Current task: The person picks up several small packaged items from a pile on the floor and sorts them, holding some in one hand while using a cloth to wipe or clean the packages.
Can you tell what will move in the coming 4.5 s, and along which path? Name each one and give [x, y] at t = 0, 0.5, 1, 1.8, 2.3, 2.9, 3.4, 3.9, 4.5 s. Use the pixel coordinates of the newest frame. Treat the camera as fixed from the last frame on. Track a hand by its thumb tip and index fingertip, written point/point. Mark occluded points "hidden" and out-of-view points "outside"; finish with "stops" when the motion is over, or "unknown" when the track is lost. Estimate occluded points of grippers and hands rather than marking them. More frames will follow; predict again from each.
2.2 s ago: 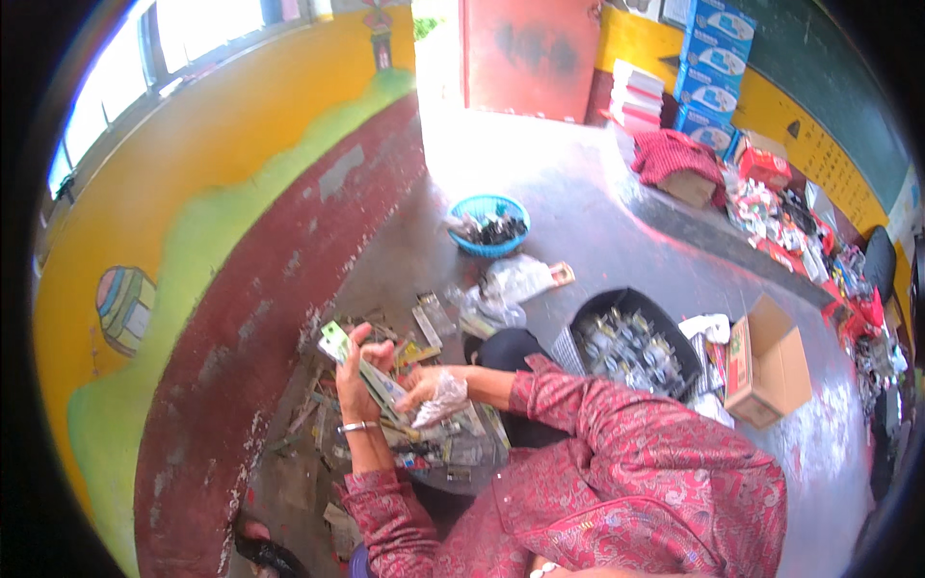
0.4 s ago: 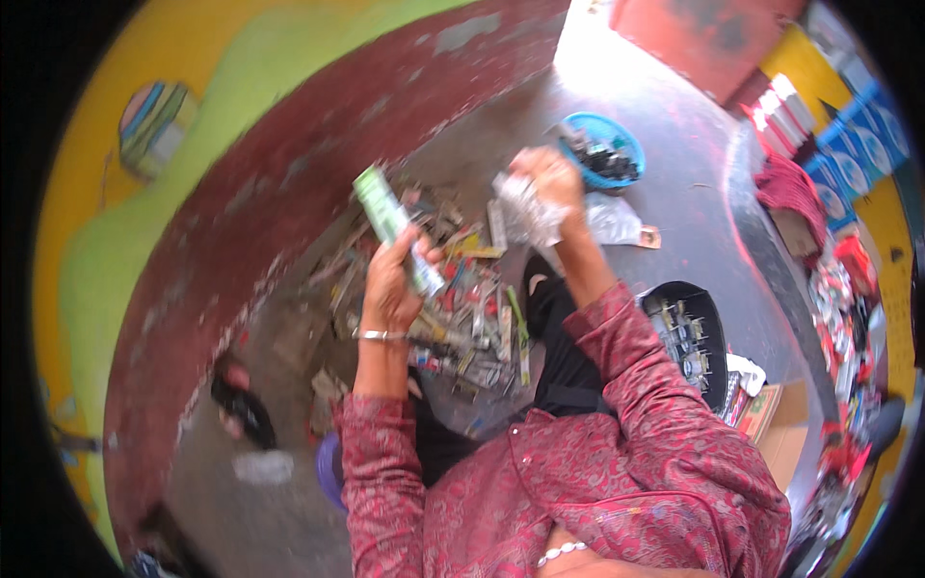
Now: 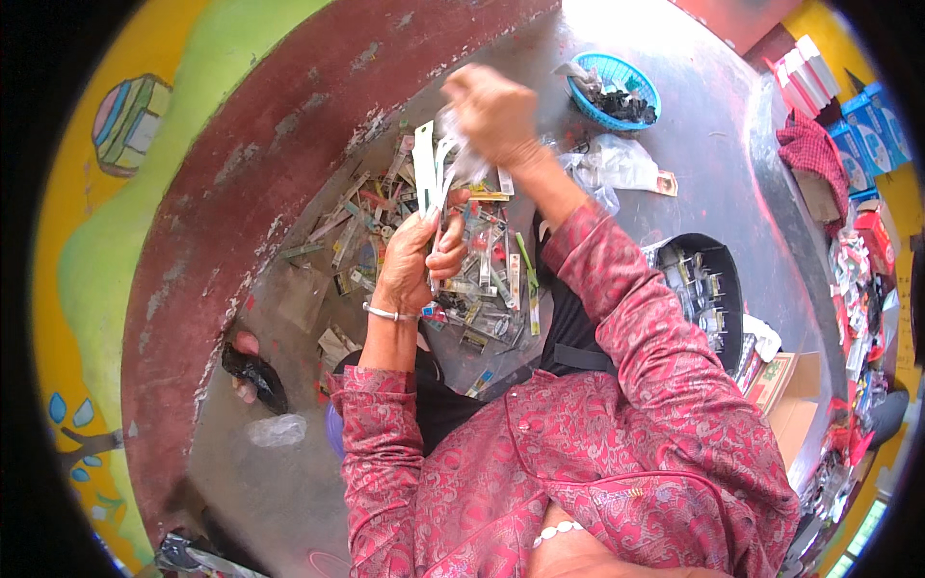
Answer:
bunch of slim pen refill packets: [431, 185] [413, 202] [435, 208] [471, 243] [430, 176] [428, 222] [435, 223] [445, 236] [388, 183]
white wiping cloth: [462, 152] [501, 217] [491, 197] [482, 179] [460, 264] [491, 213] [494, 211] [501, 202] [443, 217]
left hand: [427, 206]/[456, 207] [397, 193]/[435, 200] [439, 219]/[465, 219] [475, 261]/[482, 243] [436, 234]/[446, 227] [429, 227]/[448, 224] [444, 242]/[460, 237] [438, 240]/[480, 246] [399, 220]/[396, 170]
right hand: [450, 94]/[454, 93] [442, 198]/[437, 164] [438, 163]/[433, 163] [454, 126]/[463, 125] [404, 221]/[420, 211] [429, 188]/[435, 190] [433, 185]/[429, 182] [441, 177]/[430, 179] [437, 160]/[429, 155]

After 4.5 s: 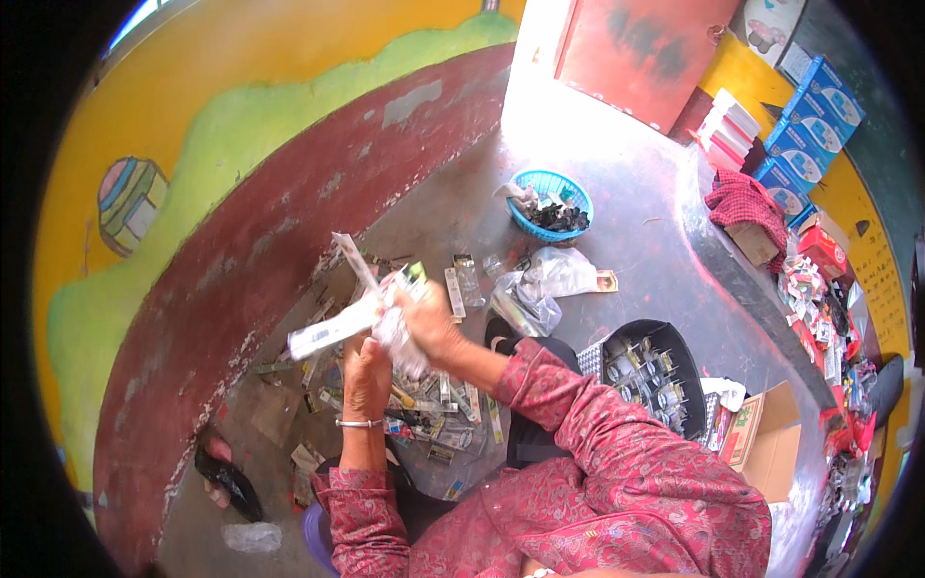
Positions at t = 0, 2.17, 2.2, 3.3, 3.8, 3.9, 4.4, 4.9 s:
bunch of slim pen refill packets: [354, 311] [312, 331] [315, 333] [402, 344] [396, 329] [403, 348] [412, 321] [411, 327]
white wiping cloth: [400, 340] [407, 361] [410, 350] [446, 327] [445, 281] [404, 308] [430, 262] [468, 248]
left hand: [364, 342]/[360, 300] [306, 310]/[313, 297] [310, 310]/[318, 298] [414, 358]/[430, 348] [396, 336]/[417, 330] [404, 337]/[417, 331] [418, 348]/[424, 341] [417, 355]/[423, 347]
right hand: [393, 291]/[386, 287] [373, 314]/[377, 311] [377, 305]/[381, 306] [396, 296]/[399, 300] [443, 222]/[442, 238] [405, 278]/[411, 276] [432, 234]/[438, 234] [456, 214]/[446, 221]

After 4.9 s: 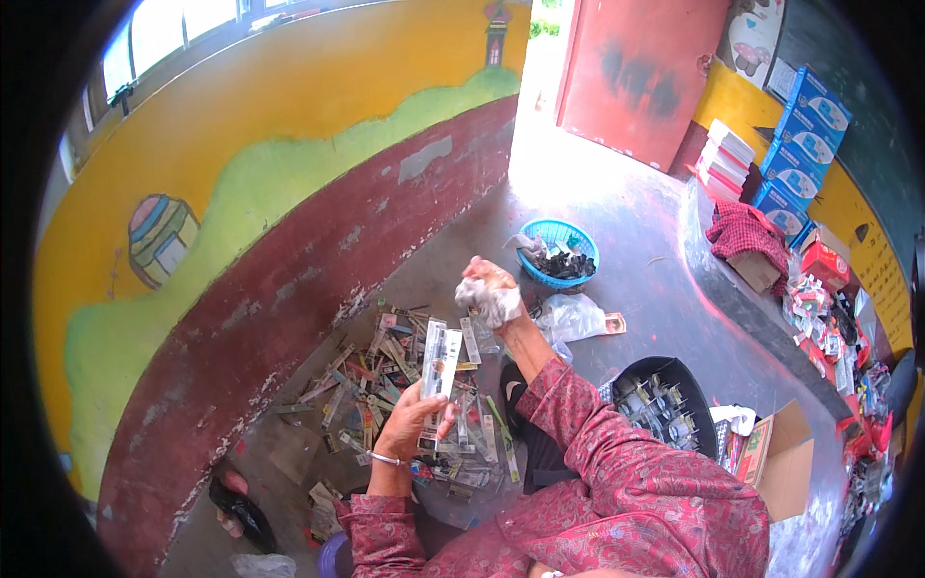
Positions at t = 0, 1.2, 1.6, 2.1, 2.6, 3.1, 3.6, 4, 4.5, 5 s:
bunch of slim pen refill packets: [438, 370] [402, 369] [423, 372] [417, 371] [422, 376] [420, 381] [425, 379] [427, 357] [418, 355] [410, 356]
white wiping cloth: [487, 299] [465, 327] [466, 360] [465, 362] [468, 366] [462, 371] [465, 378] [462, 358] [465, 327] [479, 302]
left hand: [443, 395]/[448, 388] [411, 381]/[422, 368] [431, 392]/[436, 386] [422, 390]/[440, 384] [436, 401]/[448, 395] [452, 408]/[450, 400] [449, 405]/[457, 402] [439, 396]/[444, 385] [420, 377]/[434, 378] [415, 385]/[431, 380]
right hand: [476, 269]/[467, 275] [441, 294]/[436, 290] [429, 354]/[418, 349] [425, 346]/[408, 342] [424, 355]/[415, 356] [418, 356]/[413, 357] [423, 362]/[409, 359] [429, 334]/[419, 336] [450, 288]/[451, 293] [475, 268]/[477, 269]

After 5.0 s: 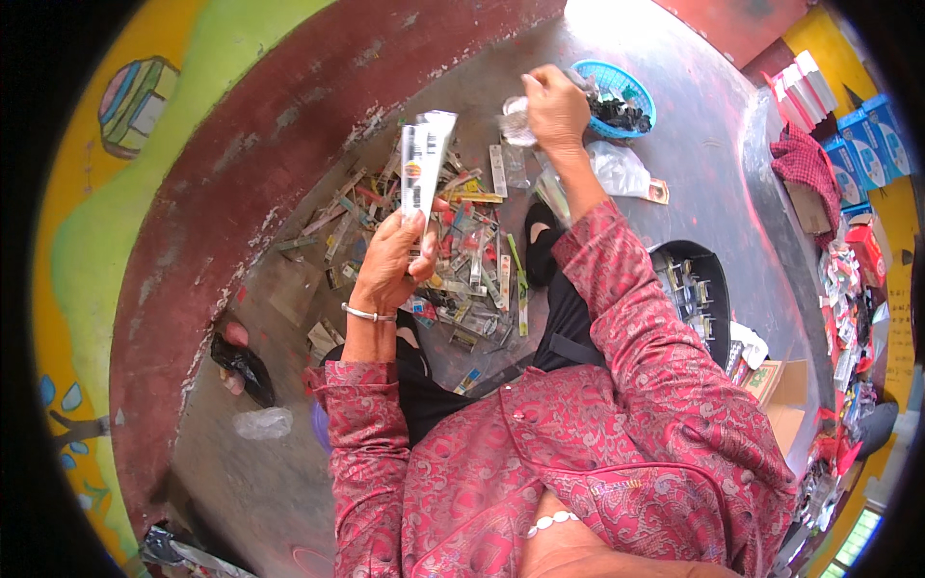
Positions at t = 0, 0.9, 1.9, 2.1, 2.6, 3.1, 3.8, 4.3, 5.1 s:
bunch of slim pen refill packets: [421, 176] [440, 187] [450, 188] [432, 182] [425, 183] [438, 183] [431, 208] [425, 210] [398, 194]
white wiping cloth: [517, 121] [475, 210] [505, 126] [470, 148] [509, 174] [467, 207] [485, 195] [439, 192] [456, 190]
left hand: [422, 213]/[445, 209] [462, 238]/[465, 222] [456, 229]/[463, 233] [436, 217]/[448, 219] [419, 219]/[434, 229] [454, 221]/[453, 196] [441, 221]/[450, 208] [444, 214]/[446, 199] [417, 210]/[416, 183]
right hand: [519, 81]/[520, 84] [423, 183]/[433, 181] [508, 77]/[509, 75] [483, 108]/[479, 104] [462, 122]/[445, 145] [425, 162]/[432, 175] [435, 136]/[425, 142] [426, 146]/[435, 143] [419, 148]/[421, 166]

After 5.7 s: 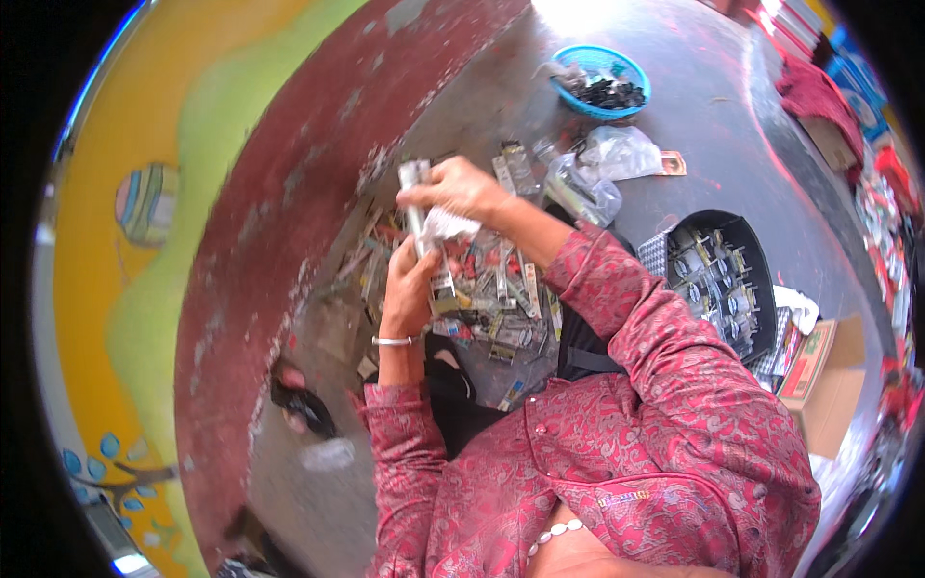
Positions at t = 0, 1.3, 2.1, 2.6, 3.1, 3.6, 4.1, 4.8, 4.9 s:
bunch of slim pen refill packets: [425, 228] [381, 191] [390, 221] [367, 229] [378, 226] [407, 223] [404, 218] [407, 238] [405, 239]
white wiping cloth: [449, 225] [464, 270] [416, 246] [470, 216] [449, 228] [448, 220] [450, 220] [415, 259] [420, 261]
left hand: [438, 247]/[445, 234] [329, 255]/[376, 256] [413, 249]/[429, 260] [372, 261]/[395, 270] [384, 268]/[412, 275] [403, 259]/[438, 254] [413, 253]/[428, 262] [424, 251]/[435, 260] [434, 257]/[442, 268]
right hand: [407, 194]/[419, 201] [412, 247]/[420, 247] [384, 199]/[392, 199] [411, 201]/[426, 224] [399, 220]/[376, 217] [389, 208]/[395, 208] [395, 214]/[400, 211] [376, 205]/[381, 196] [376, 222]/[378, 215]

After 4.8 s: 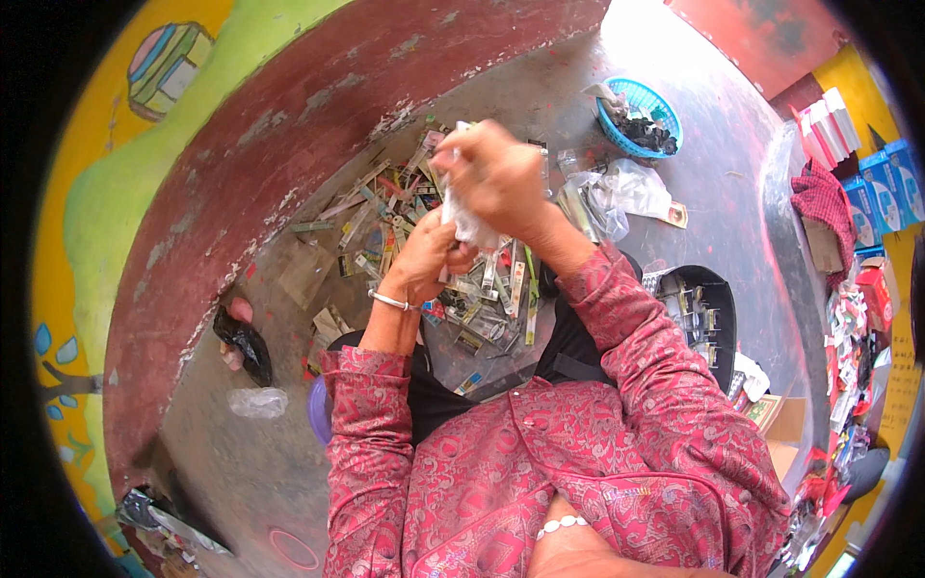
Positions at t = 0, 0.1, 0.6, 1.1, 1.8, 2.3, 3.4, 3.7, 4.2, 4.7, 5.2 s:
bunch of slim pen refill packets: [455, 195] [451, 196] [434, 200] [441, 207] [408, 194] [415, 181] [386, 198] [378, 183] [359, 144] [399, 169] [451, 207]
white wiping cloth: [471, 220] [467, 224] [503, 152] [430, 208] [465, 161] [477, 182] [490, 148] [415, 175] [401, 201] [472, 190] [452, 165]
left hand: [469, 215]/[475, 227] [476, 225]/[479, 239] [434, 205]/[460, 198] [435, 202]/[450, 208] [409, 186]/[440, 184] [416, 197]/[430, 213] [412, 199]/[415, 199] [412, 199]/[429, 193] [342, 176]/[392, 156] [402, 185]/[425, 165] [468, 230]/[476, 214]
right hand: [452, 148]/[460, 141] [435, 166]/[441, 160] [555, 72]/[558, 75] [432, 180]/[427, 166] [478, 138]/[466, 122] [507, 125]/[495, 110] [522, 111]/[514, 77] [464, 216]/[415, 216] [484, 241]/[448, 240] [490, 178]/[475, 163] [447, 151]/[450, 142]

